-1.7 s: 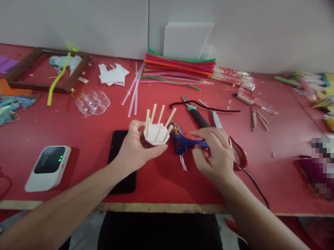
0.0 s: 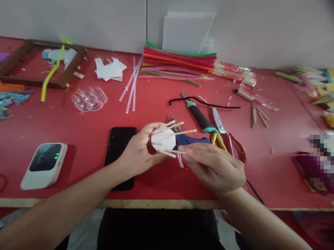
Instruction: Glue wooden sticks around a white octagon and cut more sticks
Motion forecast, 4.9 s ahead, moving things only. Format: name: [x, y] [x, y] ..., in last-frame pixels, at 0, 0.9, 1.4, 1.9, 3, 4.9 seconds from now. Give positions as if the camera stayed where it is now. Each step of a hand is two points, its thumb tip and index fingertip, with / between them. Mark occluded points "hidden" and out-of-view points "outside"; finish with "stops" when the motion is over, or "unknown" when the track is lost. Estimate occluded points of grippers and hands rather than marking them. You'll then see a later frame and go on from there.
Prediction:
white octagon with wooden sticks: [163, 140] [165, 136] [154, 127] [152, 120] [171, 144] [156, 129]
blue hot glue gun: [183, 140] [183, 140] [180, 139] [189, 135] [184, 138] [240, 141]
left hand: [173, 155]/[165, 127] [173, 154]/[164, 123] [162, 133]/[156, 121] [161, 133]/[148, 109] [175, 160]/[171, 129] [165, 147]/[147, 121]
right hand: [186, 155]/[184, 151] [186, 150]/[186, 144] [201, 143]/[191, 135] [194, 143]/[190, 131] [190, 139]/[186, 140] [213, 148]/[211, 142]

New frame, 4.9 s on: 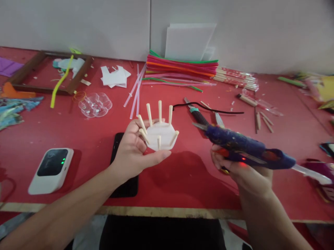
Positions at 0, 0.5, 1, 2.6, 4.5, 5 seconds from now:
white octagon with wooden sticks: [160, 136] [161, 129] [163, 129] [158, 133] stops
blue hot glue gun: [245, 149] [224, 158] [222, 157] hidden [226, 167] [227, 151]
left hand: [170, 153]/[151, 128] [168, 146]/[155, 114] [169, 149]/[159, 118] [171, 150]/[148, 128] [171, 151]/[144, 129] [172, 152]/[148, 129]
right hand: [217, 155]/[215, 149] [206, 169]/[205, 167] [203, 166]/[198, 158] unknown

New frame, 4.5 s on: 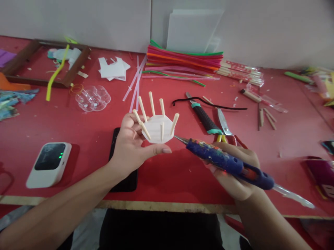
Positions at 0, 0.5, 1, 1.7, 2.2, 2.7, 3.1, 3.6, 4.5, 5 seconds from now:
white octagon with wooden sticks: [159, 129] [159, 129] [162, 128] [161, 126] [164, 129] [166, 132] stops
blue hot glue gun: [229, 163] [229, 147] [265, 142] stops
black pipe cleaner: [209, 104] [209, 104] [209, 104] [221, 108] [223, 119] [216, 130] [214, 134] [215, 142] [218, 143] [219, 146]
left hand: [171, 147]/[143, 124] [173, 148]/[147, 124] [171, 143]/[154, 120] [167, 137]/[158, 115] [170, 142]/[160, 117] [172, 146]/[162, 119] stops
right hand: [213, 164]/[210, 163] [219, 152]/[219, 144] [269, 144]/[268, 136] [174, 101]/[169, 102] [183, 120]/[186, 115] [180, 125]/[183, 128] [181, 130]/[177, 129] [186, 132]/[180, 127] [185, 132]/[184, 128] [188, 133]/[183, 128]

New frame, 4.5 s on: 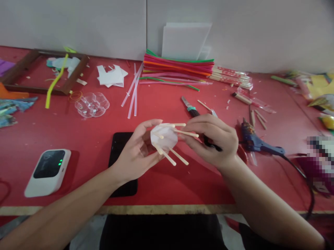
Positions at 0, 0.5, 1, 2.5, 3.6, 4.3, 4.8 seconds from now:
white octagon with wooden sticks: [164, 137] [164, 137] [165, 136] [155, 122] [155, 121] [156, 122] [160, 125]
black pipe cleaner: [211, 144] [212, 147] [216, 141] [218, 152] [204, 153] [218, 138] [222, 139]
left hand: [170, 151]/[161, 125] [170, 150]/[161, 125] [170, 150]/[161, 123] [160, 132]/[151, 112] [156, 131]/[147, 118] [159, 135]/[147, 118] [163, 140]/[149, 119]
right hand: [182, 135]/[180, 131] [184, 136]/[179, 132] [184, 137]/[187, 126] [171, 136]/[170, 143] [161, 155]/[155, 157] [176, 136]/[174, 138] [177, 130]/[173, 128]

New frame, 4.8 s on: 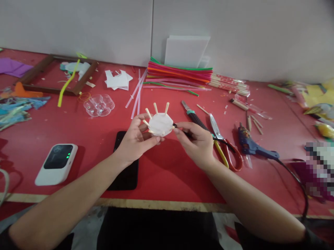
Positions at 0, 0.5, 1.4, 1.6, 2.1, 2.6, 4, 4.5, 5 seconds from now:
white octagon with wooden sticks: [161, 125] [159, 125] [160, 129] [160, 130] [161, 132] [162, 132] [161, 155] stops
black pipe cleaner: [215, 138] [215, 136] [213, 128] [214, 127] [211, 126] [212, 126] [214, 132] [216, 133] [214, 131]
left hand: [163, 139]/[150, 119] [165, 141]/[152, 117] [141, 124]/[155, 121] [144, 119]/[155, 123] [148, 124]/[157, 125] [149, 130]/[159, 124] [168, 151]/[172, 145] [167, 146]/[169, 138] [170, 149]/[171, 139]
right hand: [176, 130]/[173, 128] [178, 131]/[171, 127] [179, 130]/[171, 130] [177, 131]/[172, 131] [177, 132]/[174, 135] [176, 134]/[173, 134] [172, 149]/[172, 149] [176, 144]/[173, 144] [178, 140]/[171, 145]

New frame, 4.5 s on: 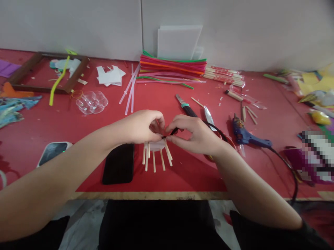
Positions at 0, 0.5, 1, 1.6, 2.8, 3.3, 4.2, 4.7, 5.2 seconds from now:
white octagon with wooden sticks: [156, 146] [156, 148] [157, 147] [157, 139] [158, 125] [158, 127] [163, 136] [165, 140] [159, 131]
black pipe cleaner: [208, 124] [206, 121] [207, 121] [215, 120] [186, 124] [174, 122] [171, 119] [192, 123] [193, 121]
left hand: [160, 139]/[162, 131] [163, 141]/[164, 132] [164, 141]/[164, 130] [162, 130]/[159, 120] [157, 117]/[153, 106] [159, 119]/[153, 109] [165, 124]/[159, 112] [170, 129]/[169, 115] [162, 122]/[166, 115]
right hand: [169, 136]/[166, 137] [171, 132]/[165, 138] [169, 134]/[164, 138] [176, 126]/[171, 127] [204, 130]/[195, 135] [212, 135]/[202, 149] [183, 118]/[173, 121] [187, 124]/[178, 131] [215, 124]/[256, 148]

